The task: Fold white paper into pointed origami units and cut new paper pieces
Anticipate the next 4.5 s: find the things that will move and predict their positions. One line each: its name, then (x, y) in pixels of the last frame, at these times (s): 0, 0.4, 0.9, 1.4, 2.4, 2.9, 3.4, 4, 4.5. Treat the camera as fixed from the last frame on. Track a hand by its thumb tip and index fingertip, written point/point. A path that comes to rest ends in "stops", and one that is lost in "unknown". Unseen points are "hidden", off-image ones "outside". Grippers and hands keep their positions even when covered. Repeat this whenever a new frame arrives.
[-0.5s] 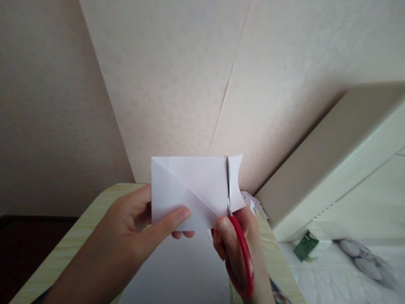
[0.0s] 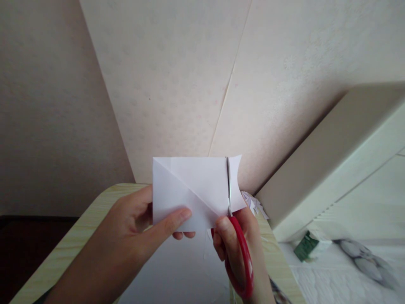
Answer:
folded white paper sheet: (190, 194) (191, 194) (180, 189) (151, 180) (137, 177) (155, 182) (179, 194) (191, 204) (196, 230)
red-handled scissors: (234, 230) (233, 230) (223, 234) (211, 237) (218, 242) stops
white paper offcut strip: (235, 183) (200, 216) (117, 293) (117, 293) (188, 215) (227, 215) hidden hidden hidden
left hand: (191, 209)/(190, 210) (191, 211)/(189, 208) (181, 203)/(177, 206) (156, 195)/(153, 191) (142, 196)/(139, 189) (159, 195)/(152, 192) (176, 206)/(173, 199) (188, 211)/(188, 190) (194, 229)/(202, 202)
right hand: (218, 209)/(212, 211) (214, 208)/(214, 210) (211, 227)/(220, 221) (217, 239)/(207, 231) (194, 215)/(197, 218) (226, 206)/(229, 218) (230, 203)/(231, 210) (216, 203)/(214, 180) (209, 214)/(196, 190)

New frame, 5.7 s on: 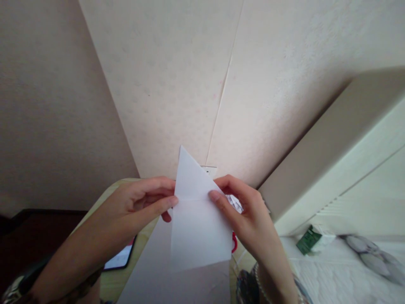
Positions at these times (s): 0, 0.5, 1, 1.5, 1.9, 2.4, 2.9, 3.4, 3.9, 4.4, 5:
folded white paper sheet: (199, 218) (190, 209) (192, 215) (193, 207) (190, 215) (189, 208) (194, 203) (199, 212) (194, 200) (199, 204) (195, 201)
left hand: (182, 202)/(189, 198) (179, 197)/(183, 193) (181, 202)/(187, 188) (174, 194)/(177, 191) (158, 184)/(164, 185) (183, 201)/(169, 175) (193, 207)/(187, 182) (196, 214)/(205, 184) (185, 194)/(193, 185) (188, 198)/(203, 198) (190, 202)/(192, 196)
right hand: (209, 190)/(207, 196) (195, 208)/(194, 175) (204, 199)/(201, 175) (230, 188)/(208, 183) (228, 199)/(202, 202) (226, 196)/(199, 200) (220, 187)/(222, 165) (215, 191)/(213, 186) (224, 192)/(217, 190) (221, 190)/(215, 199) (226, 188)/(223, 181)

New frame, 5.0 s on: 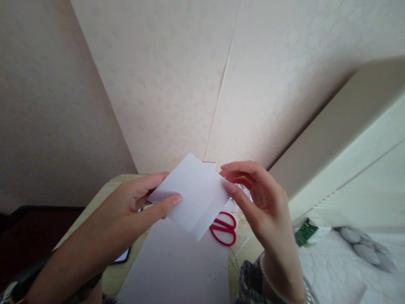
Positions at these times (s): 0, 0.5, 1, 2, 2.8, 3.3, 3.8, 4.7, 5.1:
folded white paper sheet: (193, 195) (191, 206) (195, 210) (198, 186) (201, 194) (205, 264) outside hidden hidden
left hand: (189, 196)/(191, 190) (190, 195)/(186, 192) (193, 208)/(197, 188) (188, 176)/(182, 170) (181, 167)/(183, 170) (197, 250)/(197, 233) outside/(187, 301) unknown
right hand: (225, 182)/(223, 174) (223, 190)/(214, 188) (209, 202)/(218, 202) (221, 191)/(200, 180) (223, 203)/(195, 183) (231, 269)/(213, 247) outside unknown

